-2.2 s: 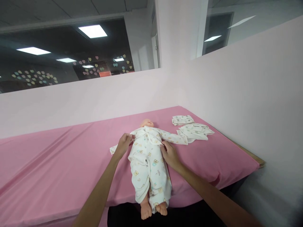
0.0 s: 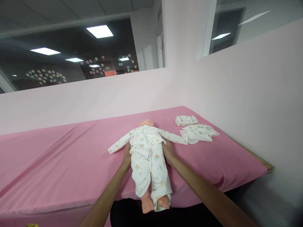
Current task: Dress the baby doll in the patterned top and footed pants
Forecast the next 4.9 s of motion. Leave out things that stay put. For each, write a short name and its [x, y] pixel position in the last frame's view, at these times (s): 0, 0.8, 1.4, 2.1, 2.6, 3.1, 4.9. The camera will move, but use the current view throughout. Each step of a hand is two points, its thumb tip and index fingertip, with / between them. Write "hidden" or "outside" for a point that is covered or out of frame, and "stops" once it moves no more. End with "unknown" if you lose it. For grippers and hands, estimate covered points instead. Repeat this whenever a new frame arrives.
left hand: [137, 145]/[138, 141] [128, 157]/[131, 154] [141, 158]/[145, 161] [147, 128]/[144, 128] [145, 130]/[145, 129] [148, 132]/[147, 132] [155, 128]/[156, 130]
right hand: [161, 140]/[158, 141] [165, 151]/[162, 151] [149, 153]/[149, 158] [160, 146]/[158, 147] stops

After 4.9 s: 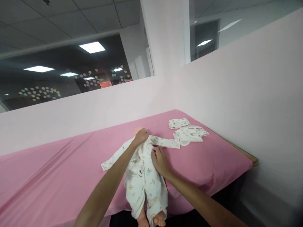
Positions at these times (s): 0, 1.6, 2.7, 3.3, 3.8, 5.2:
white patterned baby top: [143, 146] [143, 145] [139, 145] [154, 143] [154, 143] [128, 158]
right hand: [153, 151]/[152, 152] [151, 151]/[151, 152] [155, 147]/[156, 144] [179, 142]/[181, 146] [168, 139]/[167, 136] [125, 143]/[124, 138]

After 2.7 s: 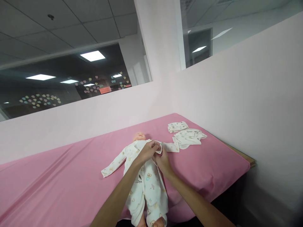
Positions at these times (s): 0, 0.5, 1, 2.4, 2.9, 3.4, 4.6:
white patterned baby top: [139, 149] [154, 147] [153, 147] [128, 164] [152, 149] [158, 150] [163, 157]
left hand: [158, 146]/[161, 146] [125, 153]/[127, 153] [113, 158]/[112, 158] [114, 159]/[115, 162] [117, 157]/[120, 157] [126, 146]/[125, 142] [161, 149]/[161, 145]
right hand: [154, 152]/[155, 148] [178, 145]/[180, 149] [167, 142]/[166, 140] [125, 148]/[123, 144] [123, 152]/[123, 145] [176, 141]/[178, 140] [166, 143]/[167, 145]

